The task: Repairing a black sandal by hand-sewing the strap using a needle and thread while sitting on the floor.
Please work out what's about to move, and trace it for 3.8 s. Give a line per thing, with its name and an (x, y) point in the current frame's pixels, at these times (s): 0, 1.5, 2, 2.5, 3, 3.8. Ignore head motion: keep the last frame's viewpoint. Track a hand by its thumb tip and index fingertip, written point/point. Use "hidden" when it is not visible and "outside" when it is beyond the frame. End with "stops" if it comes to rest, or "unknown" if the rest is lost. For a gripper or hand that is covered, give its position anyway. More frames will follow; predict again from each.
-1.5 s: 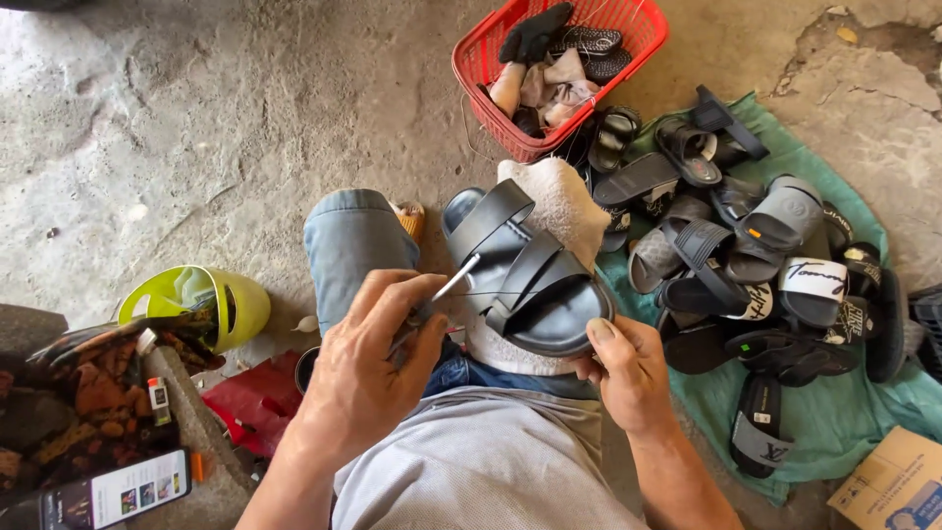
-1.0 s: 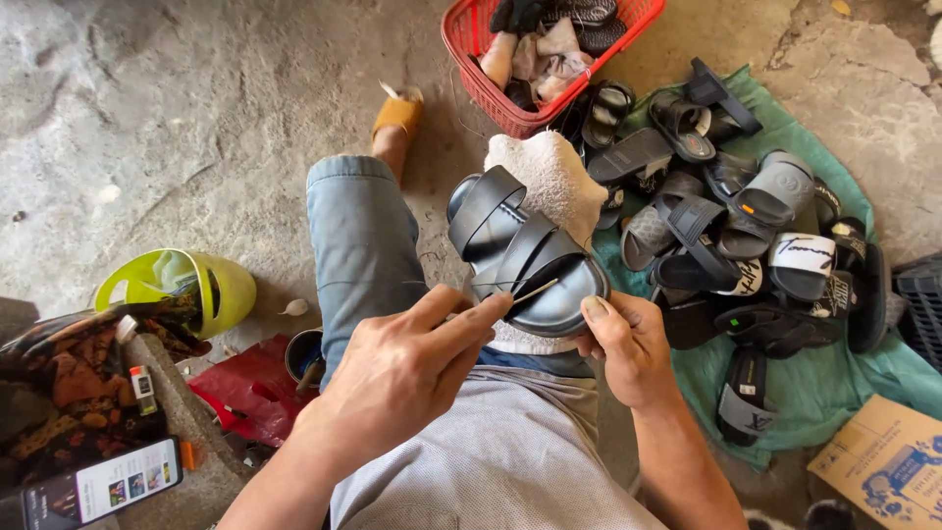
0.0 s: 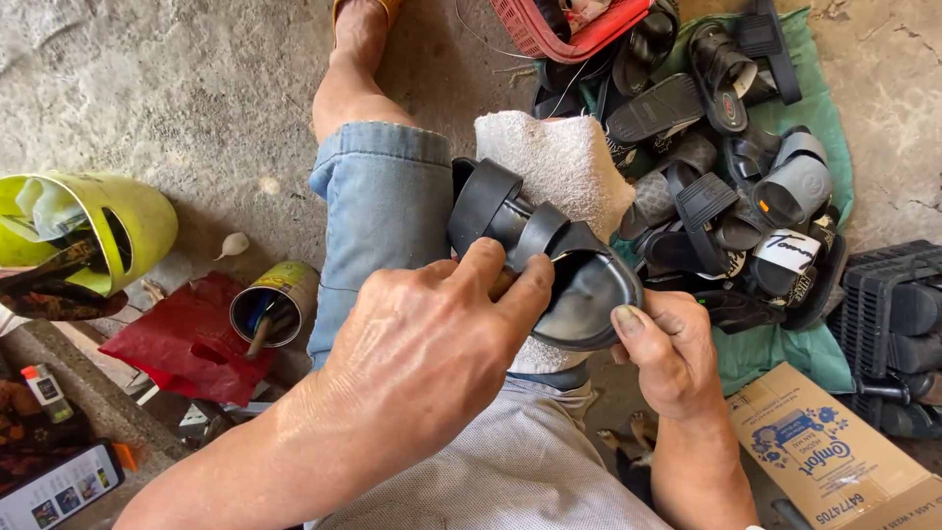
black strap sandal: (542, 253) (551, 243) (481, 271) (480, 287) (471, 282) (453, 246)
thin black thread: hidden hidden (598, 286) (598, 286) (598, 286) (507, 330)
left hand: (504, 307)/(535, 245) (516, 302)/(561, 251) (424, 329)/(479, 301) (436, 326)/(489, 313) (452, 314)/(495, 297) (387, 284)/(397, 280)
right hand: (628, 317)/(623, 353) (590, 290)/(581, 297) (484, 337)/(520, 295) (506, 346)/(517, 307) (500, 329)/(506, 298) (488, 355)/(493, 313)

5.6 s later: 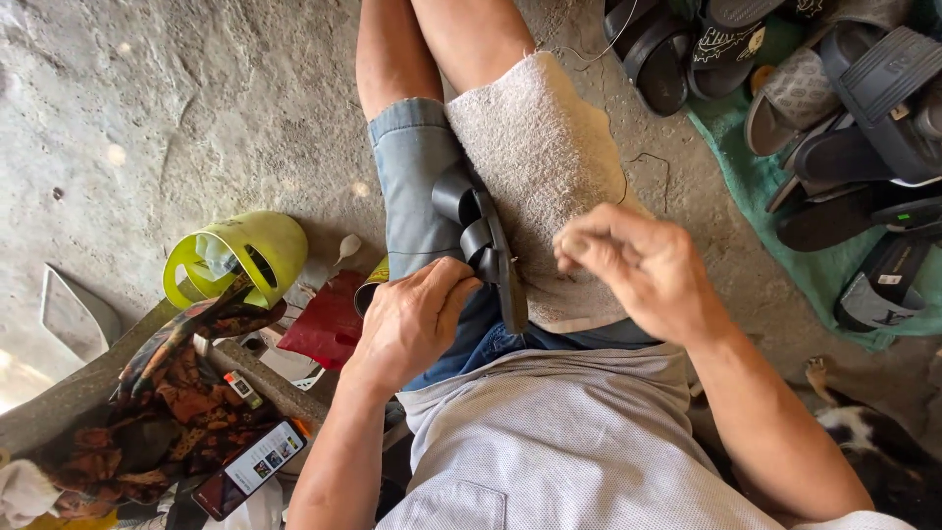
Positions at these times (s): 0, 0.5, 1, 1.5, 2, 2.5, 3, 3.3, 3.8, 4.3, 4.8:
black strap sandal: (483, 246) (483, 255) (485, 257) (489, 261) (483, 263) (471, 254) (456, 254) (469, 251) (476, 243) (474, 242) (476, 235)
metal sewing awl needle: hidden hidden hidden hidden (395, 344) (424, 305) (478, 289) (440, 356) (492, 293) (484, 284) (310, 298)
thin black thread: (542, 262) (528, 235) (581, 213) (592, 243) (607, 225) (541, 272) (418, 249) (395, 272) (430, 254) (423, 258) (442, 304)
left hand: (476, 282)/(464, 290) (470, 276)/(458, 291) (469, 278)/(455, 292) (483, 300)/(445, 309) (397, 344)/(383, 370) (426, 313)/(422, 340) (459, 299)/(455, 277) (448, 342)/(439, 376) (477, 297)/(470, 287) (481, 284)/(460, 299) (466, 382)/(459, 386)
right hand: (579, 253)/(561, 260) (565, 196)/(548, 181) (525, 260)/(507, 245) (535, 289)/(512, 254) (524, 278)/(503, 262) (597, 310)/(575, 313) (500, 333)/(461, 258) (507, 321)/(472, 251) (504, 319)/(482, 234) stops

